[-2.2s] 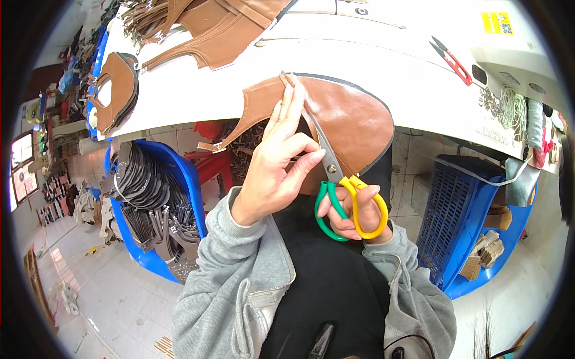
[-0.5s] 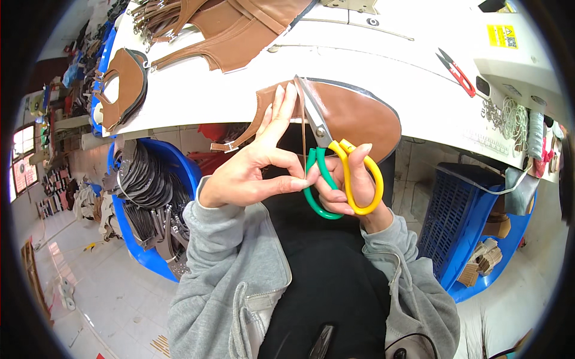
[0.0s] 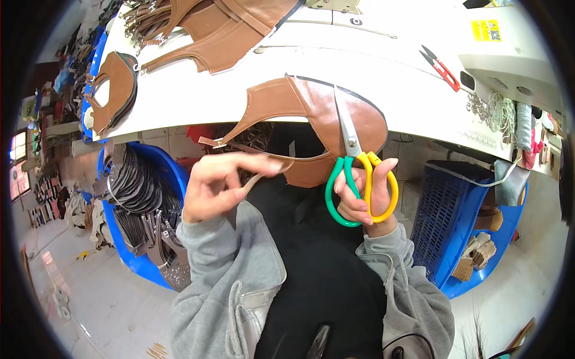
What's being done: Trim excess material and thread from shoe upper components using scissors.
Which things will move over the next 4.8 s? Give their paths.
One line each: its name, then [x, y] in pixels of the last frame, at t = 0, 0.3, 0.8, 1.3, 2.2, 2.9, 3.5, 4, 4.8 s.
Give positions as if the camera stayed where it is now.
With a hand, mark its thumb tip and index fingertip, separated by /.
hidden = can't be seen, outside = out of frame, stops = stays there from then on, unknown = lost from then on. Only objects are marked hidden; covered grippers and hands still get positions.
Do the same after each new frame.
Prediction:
green and yellow scissors: [354, 153] [348, 152] [348, 174] [352, 165] hidden [347, 167] [383, 180] [343, 186] [343, 178]
brown leather shoe upper: [331, 121] [331, 121] [89, 182] [124, 76] [121, 84] [115, 89] stops
brown leather shoe upper: [235, 27] [235, 27] [235, 27] [235, 27] [235, 27] [242, 7] [335, 75] stops
left hand: [244, 195]/[229, 200] [296, 171]/[295, 155] [72, 219]/[84, 186] [116, 83]/[114, 93] [127, 116]/[111, 86] [261, 59]/[245, 22] [291, 137]/[312, 99] [300, 138]/[304, 115] [301, 140]/[302, 125]
right hand: [396, 158]/[337, 189] [390, 159]/[330, 189] [392, 179]/[335, 221] [391, 169]/[336, 208] unknown

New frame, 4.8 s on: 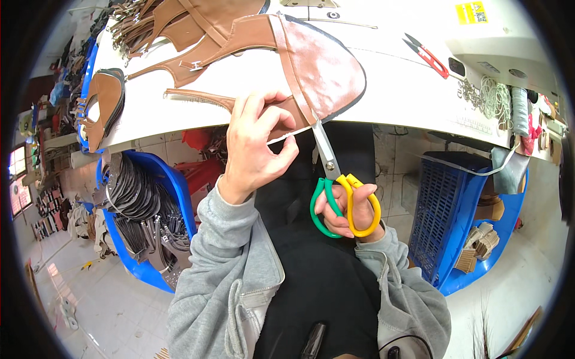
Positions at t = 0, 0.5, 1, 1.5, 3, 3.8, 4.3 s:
green and yellow scissors: [332, 173] [332, 178] [326, 181] [326, 180] [328, 174] [325, 167] [315, 145]
brown leather shoe upper: [310, 72] [308, 76] [315, 96] [320, 108] [328, 123] stops
left hand: [287, 138]/[286, 122] [304, 126]/[297, 120] [311, 144]/[302, 148] [314, 163]/[305, 163] [308, 144]/[305, 141] [309, 151]/[303, 155] [305, 170]/[299, 172]
right hand: [379, 181]/[314, 212] [378, 184]/[319, 220] [377, 187]/[308, 220] [373, 187]/[312, 222] [376, 179]/[310, 210] [373, 172]/[309, 209] [363, 147]/[297, 187]

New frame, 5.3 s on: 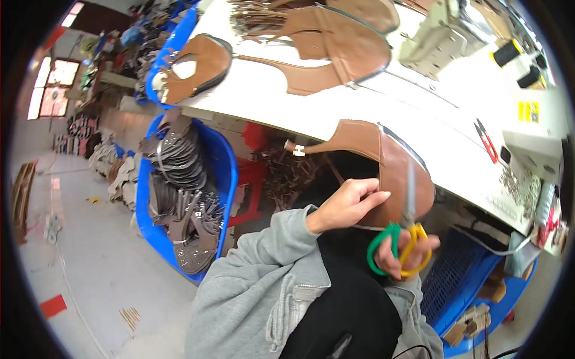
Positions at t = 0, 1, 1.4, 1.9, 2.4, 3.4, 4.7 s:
green and yellow scissors: [408, 222] [394, 207] [394, 212] [409, 230] [385, 221] [390, 212] [381, 218]
brown leather shoe upper: [391, 171] [208, 55] [206, 63] stops
brown leather shoe upper: [341, 52] [341, 52] [343, 49] [405, 122] [403, 131] [402, 132] [397, 158]
left hand: [381, 196]/[370, 202] [215, 60]/[209, 57] [328, 92]/[326, 52] [363, 162]/[386, 115] [369, 173]/[386, 143] [373, 177]/[379, 156] [379, 196]/[375, 193]
right hand: [439, 237]/[387, 250] [422, 224]/[371, 236] [418, 230]/[369, 241] [439, 250]/[378, 258] [421, 238]/[357, 248] [422, 226]/[367, 243] [416, 233]/[355, 251]

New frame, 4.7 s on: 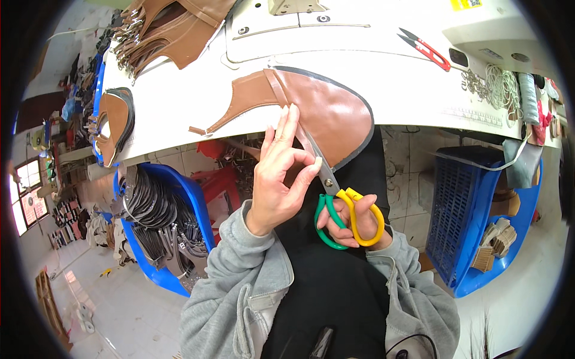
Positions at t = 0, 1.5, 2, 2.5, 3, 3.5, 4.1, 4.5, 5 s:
green and yellow scissors: [331, 187] [330, 177] [332, 178] [327, 172] [316, 148] [346, 160] [337, 172] [345, 176] [343, 168]
brown leather shoe upper: [319, 117] [330, 129] [332, 131] [330, 132] [331, 131] [324, 135] [310, 138] [58, 160] [116, 117]
thin leather strip: hidden hidden hidden [297, 124] [298, 128] [264, 148] hidden hidden hidden
left hand: [315, 166]/[308, 166] [306, 146]/[299, 144] [309, 147]/[301, 144] [313, 157]/[306, 156] [310, 174]/[306, 172] [249, 175]/[248, 179] [310, 162]/[309, 170] [55, 172]/[61, 169] [107, 124]/[105, 122]
right hand: [377, 190]/[320, 229] [377, 181]/[320, 215] [380, 179]/[320, 220] [376, 172]/[316, 214] [368, 144]/[298, 191] [392, 165]/[333, 202] [385, 173]/[329, 215] [393, 178]/[333, 224] [386, 169]/[333, 213]

